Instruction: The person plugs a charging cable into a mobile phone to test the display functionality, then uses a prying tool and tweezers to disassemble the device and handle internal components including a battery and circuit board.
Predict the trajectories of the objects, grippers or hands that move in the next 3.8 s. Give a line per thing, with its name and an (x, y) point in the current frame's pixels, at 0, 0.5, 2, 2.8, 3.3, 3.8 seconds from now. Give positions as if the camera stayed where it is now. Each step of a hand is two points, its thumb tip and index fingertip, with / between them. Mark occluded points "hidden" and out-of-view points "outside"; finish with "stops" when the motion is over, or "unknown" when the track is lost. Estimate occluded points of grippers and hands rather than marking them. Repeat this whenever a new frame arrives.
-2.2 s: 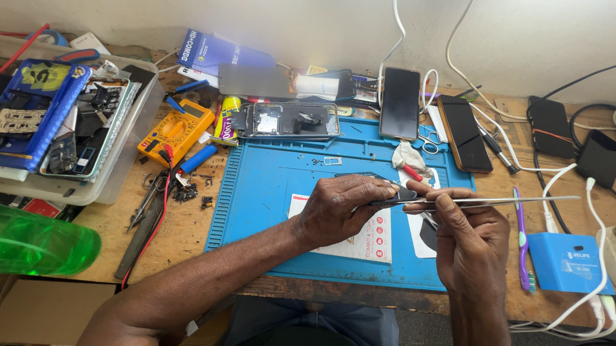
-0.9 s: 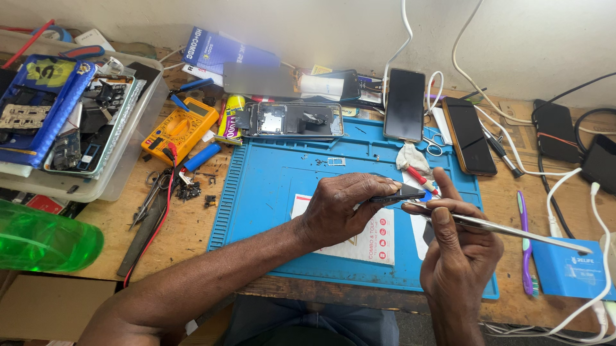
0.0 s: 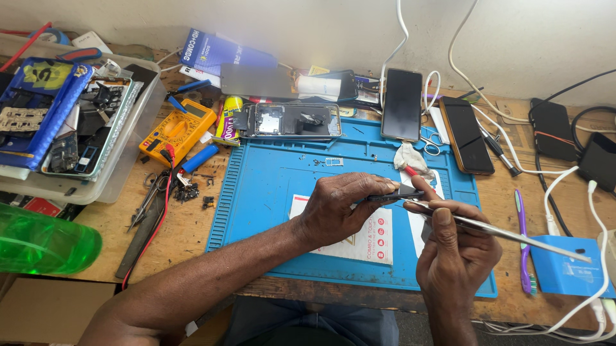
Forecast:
opened smartphone with black JK REAL screen: (393, 194) (394, 198) (380, 178) (397, 197) (396, 175) (383, 185)
long flat metal prying tool: (501, 232) (507, 226) (521, 265) (484, 200) (605, 227) (527, 248)
left hand: (389, 205)/(392, 191) (386, 209)/(396, 196) (389, 207)/(391, 201) (408, 189)/(413, 126) (390, 178)/(398, 158) (390, 195)/(388, 180)
right hand: (441, 209)/(435, 201) (440, 212)/(433, 205) (510, 231)/(505, 203) (424, 172)/(431, 148) (567, 208)/(557, 162) (446, 213)/(460, 202)

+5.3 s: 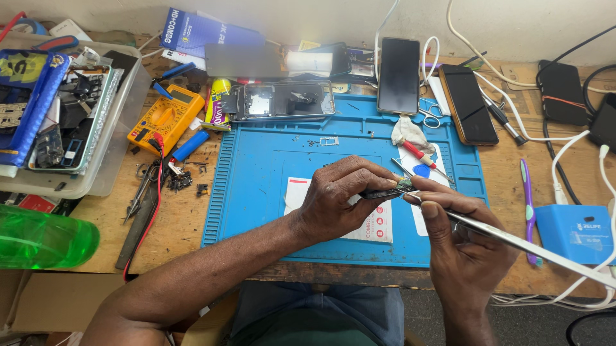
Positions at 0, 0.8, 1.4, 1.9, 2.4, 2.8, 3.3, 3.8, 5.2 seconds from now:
long flat metal prying tool: (510, 239) (513, 227) (510, 213) (515, 227) (514, 237) (495, 219) (509, 233) (515, 202) (512, 204)
left hand: (392, 199)/(390, 187) (390, 200)/(393, 190) (390, 200)/(395, 194) (391, 203)/(394, 194) (393, 205)/(396, 195) (393, 204)/(395, 194) (393, 204)/(395, 196) (388, 203)/(393, 200) (396, 208)/(393, 203)
right hand: (425, 202)/(427, 194) (432, 203)/(431, 196) (436, 200)/(433, 196) (440, 202)/(437, 197) (434, 209)/(431, 201) (440, 202)/(432, 203) (437, 208)/(432, 204) (436, 197)/(430, 196) (434, 201)/(430, 198)

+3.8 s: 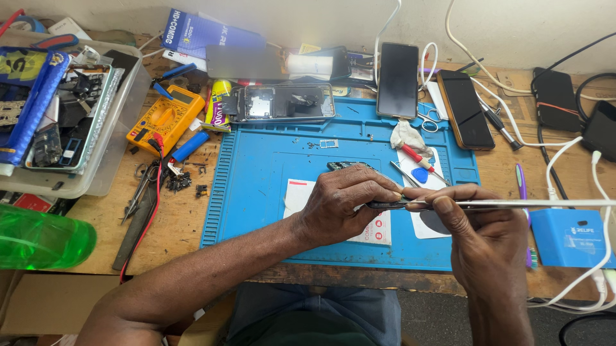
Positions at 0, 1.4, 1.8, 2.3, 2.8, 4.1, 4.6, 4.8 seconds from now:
long flat metal prying tool: (515, 204) (512, 205) (503, 182) (509, 205) (507, 202) (506, 191) (516, 222) (515, 223)
right hand: (437, 198)/(430, 197) (435, 202)/(431, 199) (445, 189)/(432, 190) (438, 198)/(433, 195) (434, 201)/(429, 198) (437, 194)/(431, 196) (441, 203)/(435, 199) (439, 204)/(434, 199)

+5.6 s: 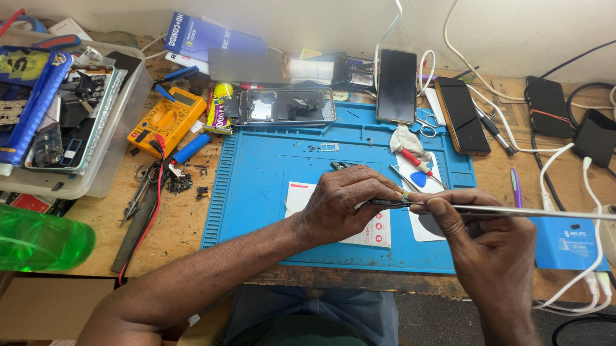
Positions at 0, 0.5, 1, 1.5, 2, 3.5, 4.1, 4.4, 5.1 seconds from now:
opened smartphone with black JK REAL screen: (384, 202) (384, 191) (423, 250) (359, 172) (368, 145) (334, 168) (323, 169) (332, 168) (333, 165)
long flat metal prying tool: (515, 211) (505, 188) (471, 181) stops
left hand: (392, 205)/(397, 198) (391, 198)/(393, 188) (412, 315)/(435, 311) (396, 160)/(400, 142) (287, 157)/(336, 153) (341, 184)/(337, 165) (330, 186)/(323, 163) (339, 185)/(331, 166) (342, 182)/(333, 163)
right hand: (433, 200)/(429, 196) (464, 197)/(454, 205) (461, 193)/(476, 188) (388, 181)/(388, 165) (395, 175)/(391, 166) (517, 344)/(513, 341) (602, 266)/(594, 273) outside (421, 324)/(423, 318)

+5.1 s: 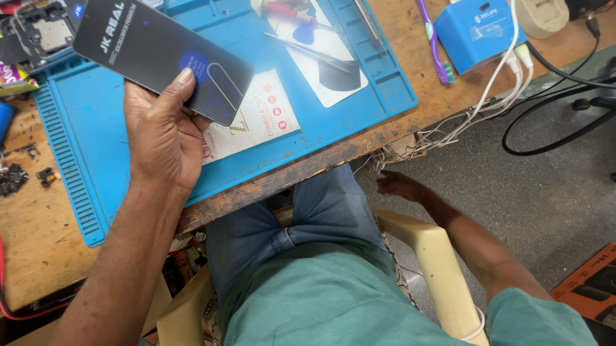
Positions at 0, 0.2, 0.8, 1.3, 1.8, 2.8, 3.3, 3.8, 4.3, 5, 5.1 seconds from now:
opened smartphone with black JK REAL screen: (164, 56) (163, 55) (163, 49) (345, 165) (330, 90) (168, 17) (117, 24) (138, 40) (127, 36) (129, 23) (131, 22)
white charging cable: (424, 144) (425, 148) (433, 161) (425, 129) (315, 225) hidden (320, 151) (329, 155) (332, 162) (325, 168) (320, 170)
left hand: (186, 74)/(167, 54) (187, 73)/(167, 53) (187, 72)/(165, 49) (338, 200)/(357, 131) (320, 119)/(336, 85) (189, 53)/(185, 22) (144, 34)/(124, 18) (165, 47)/(138, 23) (173, 52)/(127, 28) (193, 56)/(133, 20) (195, 58)/(136, 21)
right hand: (381, 189)/(381, 184) (381, 184)/(382, 175) (410, 195)/(411, 193) (496, 87)/(457, 103) (314, 243)/(295, 231) unknown

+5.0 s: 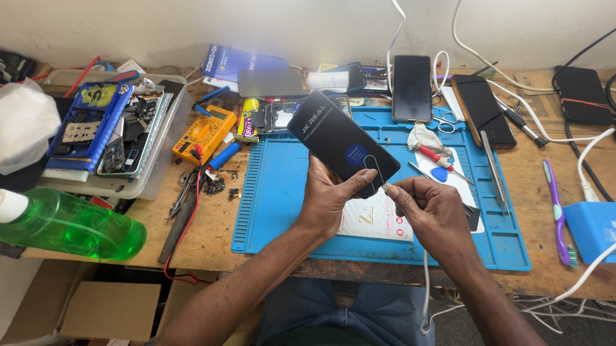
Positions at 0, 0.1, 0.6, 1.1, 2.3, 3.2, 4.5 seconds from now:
opened smartphone with black JK REAL screen: (344, 144) (345, 144) (371, 160) (380, 119) (377, 122) (351, 130) (364, 139)
white charging cable: (427, 286) (422, 286) (393, 296) (383, 284) (377, 249) (364, 257) (432, 235)
left hand: (371, 174)/(344, 141) (372, 174)/(345, 143) (381, 199)/(367, 140) (367, 156)/(360, 159) (363, 154)/(352, 119) (339, 143)/(353, 128) (371, 178)/(364, 135)
right hand: (389, 193)/(389, 197) (389, 192)/(388, 198) (405, 174)/(397, 163) (389, 137)/(385, 130) (382, 159)/(381, 141) (369, 164)/(375, 137) (421, 132)/(425, 110)

